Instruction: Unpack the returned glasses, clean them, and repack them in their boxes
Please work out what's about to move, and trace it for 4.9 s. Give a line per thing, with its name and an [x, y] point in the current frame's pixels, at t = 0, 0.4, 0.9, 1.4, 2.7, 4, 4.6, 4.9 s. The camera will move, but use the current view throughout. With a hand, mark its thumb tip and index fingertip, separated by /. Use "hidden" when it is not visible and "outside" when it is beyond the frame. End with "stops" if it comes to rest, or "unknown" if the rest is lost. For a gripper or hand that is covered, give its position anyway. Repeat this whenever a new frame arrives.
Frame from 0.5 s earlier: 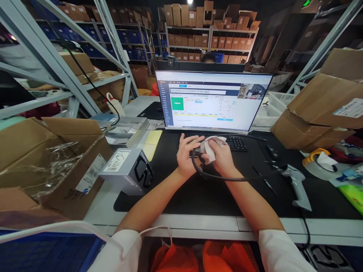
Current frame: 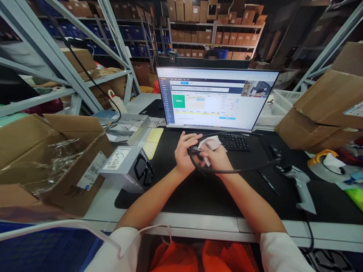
black-framed glasses: [196, 157] [194, 143] [195, 153] [188, 131] [166, 116] [184, 126] [182, 126] [175, 122]
white cleaning wipe: [210, 147] [235, 145] [236, 157] [255, 151] [245, 161] stops
left hand: [210, 156]/[198, 144] [191, 146]/[194, 133] [192, 154]/[209, 146] [192, 133]/[186, 127] [173, 122]/[171, 119] [186, 128]/[181, 122] [186, 131]/[182, 121] [178, 127]/[175, 120]
right hand: [202, 143]/[203, 147] [224, 142]/[229, 156] [235, 158]/[231, 164] [247, 151]/[237, 144] [237, 152]/[242, 154] [202, 145]/[197, 146] [190, 148]/[189, 150] [194, 137]/[194, 140]

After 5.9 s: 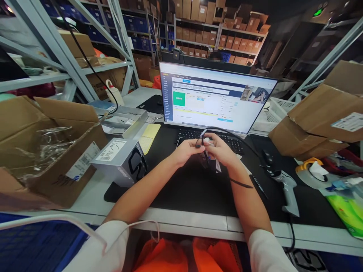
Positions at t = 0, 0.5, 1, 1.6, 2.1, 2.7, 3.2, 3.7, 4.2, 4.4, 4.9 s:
black-framed glasses: [207, 145] [190, 128] [186, 129] [174, 119] [178, 129] [195, 145] [198, 152] [196, 142] [183, 124] [185, 126] [186, 127]
narrow translucent temple sleeve: [211, 150] [216, 138] [211, 140] [234, 135] [236, 138] [227, 140] [224, 158] [229, 157] [220, 134] [221, 135] [223, 136]
left hand: [206, 148]/[210, 144] [190, 128]/[193, 128] [190, 134]/[192, 127] [181, 125]/[178, 119] [182, 131]/[177, 121] [194, 141]/[192, 127] [199, 151]/[200, 136] [198, 145]/[198, 136] [187, 128]/[188, 127] [190, 130]/[190, 128] [191, 130]/[190, 128]
right hand: [202, 145]/[202, 136] [218, 133]/[219, 127] [214, 137]/[212, 131] [239, 127]/[236, 129] [239, 132]/[234, 135] [229, 139]/[225, 142] [219, 153]/[221, 159] [210, 147]/[213, 154] [222, 138]/[221, 133] [222, 135]/[220, 139] [213, 140]/[211, 137]

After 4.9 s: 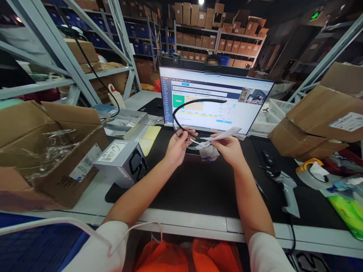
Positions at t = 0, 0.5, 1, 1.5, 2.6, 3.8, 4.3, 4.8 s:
black-framed glasses: [184, 128] [186, 131] [184, 131] [185, 129] [198, 133] [178, 128] [176, 123] [172, 120]
narrow translucent temple sleeve: [220, 137] [221, 138] [218, 134] [213, 133] [204, 135] [175, 123] [172, 117] [167, 114]
left hand: [188, 131]/[188, 129] [190, 134]/[188, 129] [189, 134]/[186, 129] [189, 131]/[185, 129] [196, 136]/[194, 134] [176, 120]/[179, 130] [174, 120]/[179, 128] [170, 119]/[177, 124]
right hand: [211, 141]/[209, 138] [207, 137]/[210, 138] [205, 138]/[205, 141] [206, 140]/[203, 142] [227, 136]/[229, 119] [223, 132]/[221, 134] unknown

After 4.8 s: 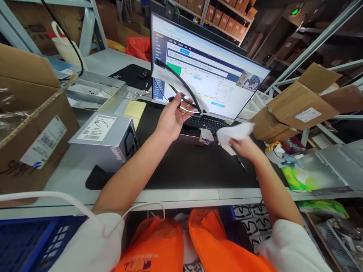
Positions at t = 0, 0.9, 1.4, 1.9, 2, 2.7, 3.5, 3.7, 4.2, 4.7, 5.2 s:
black-framed glasses: [183, 94] [208, 119] [207, 123] [213, 133] [211, 133] [215, 128] [204, 137] [210, 131] hidden hidden hidden
narrow translucent temple sleeve: [177, 86] [212, 120] [210, 117] hidden hidden hidden hidden hidden hidden hidden hidden
white translucent plastic bag: hidden [218, 134] [214, 131] [213, 138] [213, 135] [215, 130] [206, 135] [203, 139] [228, 137] [230, 140] [222, 157]
gray pouch with blue drawstring: [206, 137] [206, 137] [206, 137] [206, 137] [206, 137] [206, 137] [206, 137] [207, 137] [210, 138] [206, 123] [199, 135]
left hand: [182, 93]/[185, 100] [213, 124]/[206, 114] [209, 125]/[204, 115] [214, 139]/[215, 126] [211, 139]/[210, 124] [211, 132]/[200, 140] [196, 119]/[192, 128] [205, 124]/[200, 133] [209, 141]/[208, 137] [208, 102]/[207, 102] [206, 110]/[212, 114]

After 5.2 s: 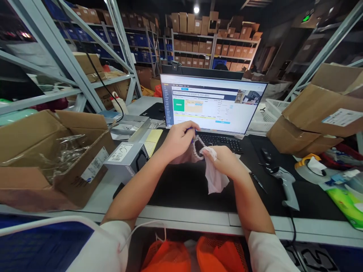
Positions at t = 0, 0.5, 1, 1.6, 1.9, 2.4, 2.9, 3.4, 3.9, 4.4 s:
white translucent plastic bag: [214, 172] [216, 168] [218, 168] [218, 152] [211, 148] [197, 149] [196, 149] [193, 153] [207, 139] [204, 148]
gray pouch with blue drawstring: [188, 153] [203, 163] [196, 162] [197, 170] [187, 160] [177, 155] [181, 150] [187, 154] [191, 136] [196, 140]
left hand: [192, 131]/[199, 133] [191, 155]/[199, 159] [192, 151]/[199, 151] [199, 157]/[207, 144] [193, 147]/[201, 137] [184, 134]/[185, 130] [185, 136]/[183, 140] [192, 140]/[191, 145] [192, 141]/[188, 146] [195, 144]/[190, 152]
right hand: [204, 149]/[208, 161] [208, 147]/[212, 159] [213, 147]/[214, 156] [226, 148]/[216, 151] [222, 132]/[209, 137] [202, 146]/[195, 139] [202, 145]/[194, 142] [189, 150]/[186, 151] [216, 132]/[210, 133] [198, 143]/[196, 145]

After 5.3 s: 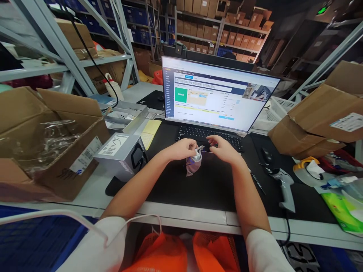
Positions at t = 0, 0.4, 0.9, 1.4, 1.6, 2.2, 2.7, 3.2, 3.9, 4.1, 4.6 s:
gray pouch with blue drawstring: [193, 163] [192, 164] [194, 163] [200, 164] [211, 163] [225, 160] [214, 148] [193, 155] [184, 146] [176, 172] [229, 139]
left hand: [195, 154]/[192, 152] [189, 158]/[194, 154] [191, 152]/[194, 151] [195, 153]/[196, 154] [205, 151]/[204, 150] [216, 159]/[213, 154] [190, 129]/[184, 143] [139, 112]/[139, 127] [166, 114]/[159, 137] [192, 140]/[184, 157] [195, 143]/[190, 146]
right hand: [210, 150]/[203, 141] [206, 150]/[204, 153] [207, 139]/[206, 141] [222, 133]/[223, 132] [233, 127]/[235, 127] [252, 123]/[259, 125] [258, 122]/[260, 124] [238, 137]/[235, 134] [187, 156]/[190, 138] [175, 163]/[175, 157] [250, 125]/[249, 121]

